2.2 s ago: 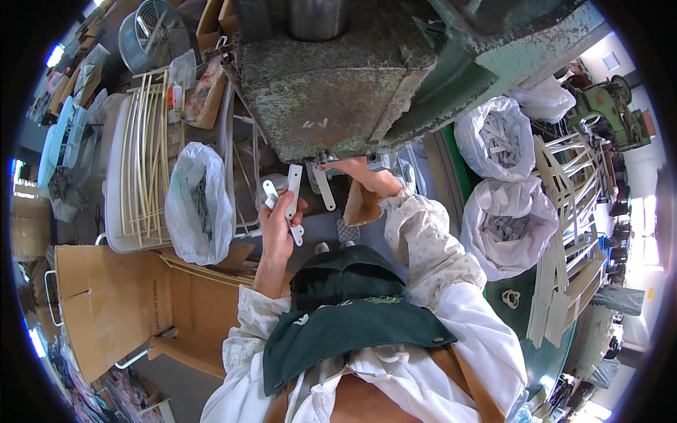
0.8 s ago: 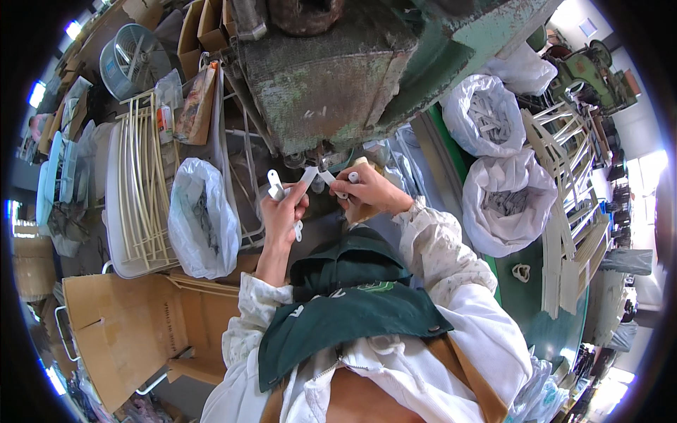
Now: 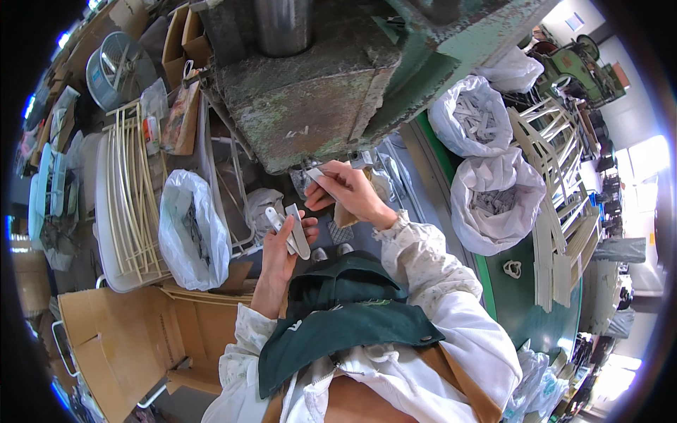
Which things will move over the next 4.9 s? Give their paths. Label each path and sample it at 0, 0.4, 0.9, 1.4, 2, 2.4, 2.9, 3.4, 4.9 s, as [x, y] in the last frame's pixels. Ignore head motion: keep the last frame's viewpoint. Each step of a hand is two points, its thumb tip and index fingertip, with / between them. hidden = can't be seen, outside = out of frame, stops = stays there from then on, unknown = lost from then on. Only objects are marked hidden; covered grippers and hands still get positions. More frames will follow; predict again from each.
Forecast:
bunch of white metal brackets: [284, 228] [280, 232] [279, 232] [274, 221] [275, 185] [275, 187] [271, 200] [254, 218] [307, 236]
flat white metal strip: [322, 181] [317, 187] [319, 184] [319, 184] [319, 188] [318, 189] [318, 191] [370, 150] hidden
white metal bracket: [298, 232] [290, 225] [285, 222] [287, 211] [293, 187] [295, 184] [296, 186] [353, 143] hidden
left hand: [291, 219]/[302, 214] [285, 223]/[294, 216] [280, 224]/[289, 212] [286, 212]/[290, 209] [293, 181]/[299, 186] [297, 182]/[301, 192] [293, 196]/[296, 199] [267, 209]/[279, 212] [317, 228]/[324, 232]
right hand: [322, 179]/[313, 180] [318, 172]/[311, 179] [312, 149]/[315, 145] [316, 162]/[316, 160] [317, 187]/[318, 192] [316, 188]/[318, 192] [323, 199]/[325, 205] [376, 163]/[370, 172] [480, 205]/[480, 198]

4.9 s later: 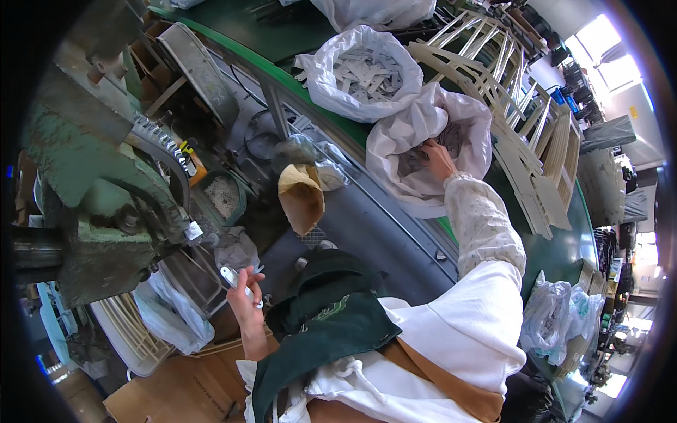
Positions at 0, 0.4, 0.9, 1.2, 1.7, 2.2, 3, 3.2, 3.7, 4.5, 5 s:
bunch of white metal brackets: [237, 283] [250, 264] [260, 258] [255, 260] [257, 265] [262, 282] [202, 268] [194, 259] [207, 274] [212, 279] [210, 284]
left hand: [242, 272]/[252, 271] [268, 259]/[276, 255] [270, 250]/[280, 251] [266, 252]/[275, 254] [269, 257]/[280, 262] [280, 286]/[283, 284] [207, 255]/[213, 251] [201, 243]/[209, 246] [201, 266]/[208, 252] [209, 277]/[213, 257] [212, 274]/[214, 268]
right hand: [422, 160]/[419, 152] [419, 153]/[413, 137] [373, 135]/[375, 123] [361, 135]/[366, 126] [330, 181]/[331, 187] [299, 287]/[299, 291] [209, 241]/[215, 247] [207, 234]/[214, 237] [223, 190]/[223, 186] [230, 183]/[232, 182] [227, 187]/[230, 187]

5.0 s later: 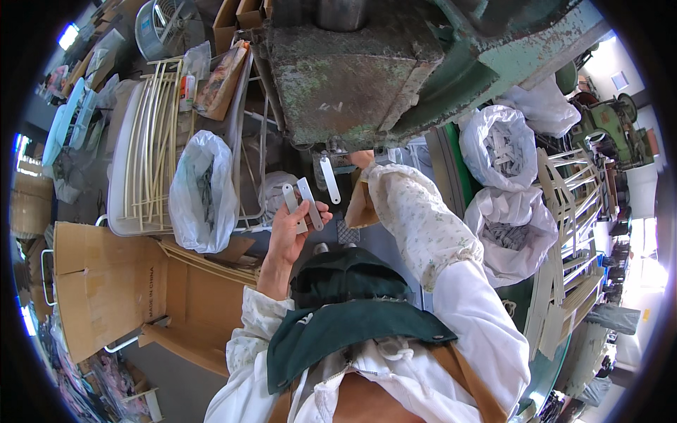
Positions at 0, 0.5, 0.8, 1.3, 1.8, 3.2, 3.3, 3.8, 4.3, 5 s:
bunch of white metal brackets: [295, 206] [285, 188] [279, 184] [297, 169] [294, 166] [300, 184] [303, 179] [300, 165] [279, 191] [293, 184]
white metal bracket: [310, 204] [306, 186] [302, 180] [318, 171] [315, 169] hidden hidden hidden hidden hidden
flat white metal strip: hidden hidden hidden hidden hidden [344, 173] [341, 170] [329, 182] stops
left hand: [306, 200]/[311, 197] [302, 187]/[309, 184] [298, 183]/[305, 178] [317, 172]/[320, 175] [315, 168]/[317, 171] [318, 184]/[325, 186] [322, 178]/[328, 181] [317, 168]/[318, 172] [286, 182]/[292, 175] [289, 189]/[290, 181]
right hand: [343, 143]/[344, 145] [335, 163]/[335, 170] [331, 160]/[336, 164] [338, 182]/[339, 188] [338, 181]/[342, 189] [348, 176]/[348, 176] [340, 171]/[341, 174] [352, 159]/[349, 159] [338, 147]/[338, 136] [331, 165]/[332, 163]

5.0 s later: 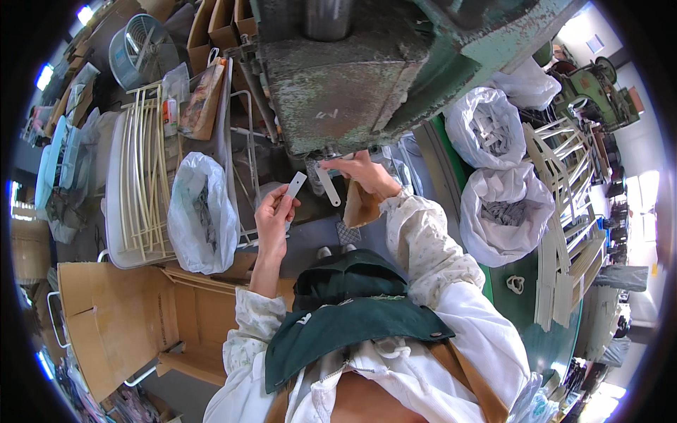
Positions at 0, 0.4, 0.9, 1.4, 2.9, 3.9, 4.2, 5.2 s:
bunch of white metal brackets: [293, 190] [309, 173] [311, 178] [310, 172] hidden hidden hidden hidden
left hand: [290, 196]/[289, 187] [310, 173]/[312, 170] [308, 181]/[314, 189] [308, 175]/[312, 182] [322, 176]/[326, 184] [218, 189]/[209, 190] [215, 181]/[210, 183] [211, 214]/[206, 213]
right hand: [329, 167]/[329, 165] [334, 187]/[341, 188] [338, 186]/[343, 195] [341, 183]/[345, 191] [333, 147]/[335, 143] [352, 157]/[350, 145] [352, 154]/[351, 142] [354, 159]/[355, 150]

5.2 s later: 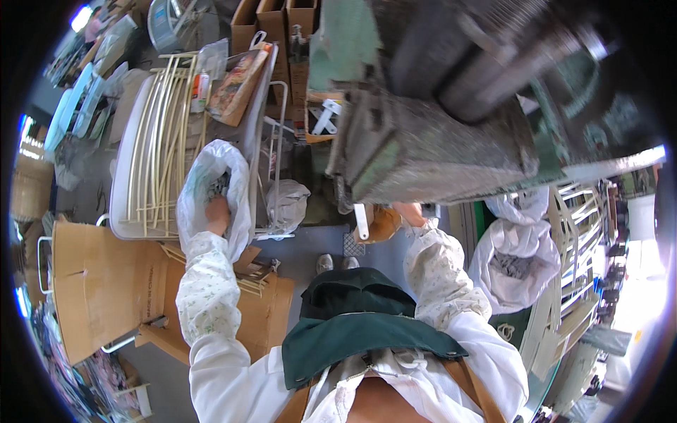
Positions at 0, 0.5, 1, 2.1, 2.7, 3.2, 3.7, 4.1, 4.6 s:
bunch of flat white metal strips: hidden hidden hidden [391, 251] [383, 222] [386, 218] hidden hidden hidden
bunch of white metal brackets: hidden [245, 221] [319, 232] [315, 242] [326, 196] [309, 201] [301, 218] [318, 223] [324, 220]
white metal bracket: hidden hidden hidden [338, 229] [348, 202] [341, 205] hidden hidden hidden
flat white metal strip: hidden hidden hidden hidden hidden hidden hidden [379, 204] [363, 202]
left hand: [224, 203]/[218, 201] [250, 217]/[255, 210] [323, 238]/[332, 231] [337, 236]/[337, 235] [342, 204]/[341, 204] [337, 209]/[334, 207] [312, 222]/[313, 222] [327, 225]/[334, 222] [334, 221]/[342, 219]
right hand: [384, 186]/[387, 176] [366, 199]/[368, 195] [360, 193]/[366, 188] [368, 240]/[367, 239] [364, 223]/[364, 234] [368, 222]/[366, 229] [508, 202]/[503, 204] [382, 210]/[381, 219] [364, 195]/[362, 214]

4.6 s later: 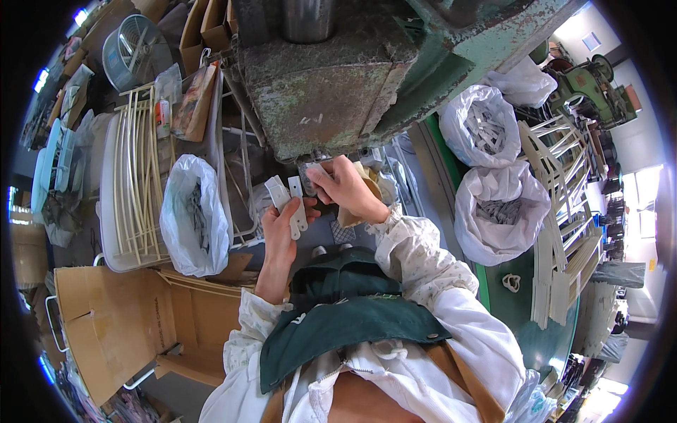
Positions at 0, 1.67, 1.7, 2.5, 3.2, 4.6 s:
bunch of white metal brackets: [287, 201] [283, 202] [285, 201] [277, 179] [246, 210] [284, 185]
left hand: [296, 199]/[304, 196] [291, 203]/[299, 194] [293, 201]/[300, 194] [288, 177]/[287, 172] [254, 206]/[257, 200] [300, 180]/[297, 175]
right hand: [316, 167]/[320, 186] [350, 152]/[352, 150] [346, 156]/[348, 150] [313, 166]/[317, 150] [325, 150]/[324, 144] [319, 162]/[322, 166]

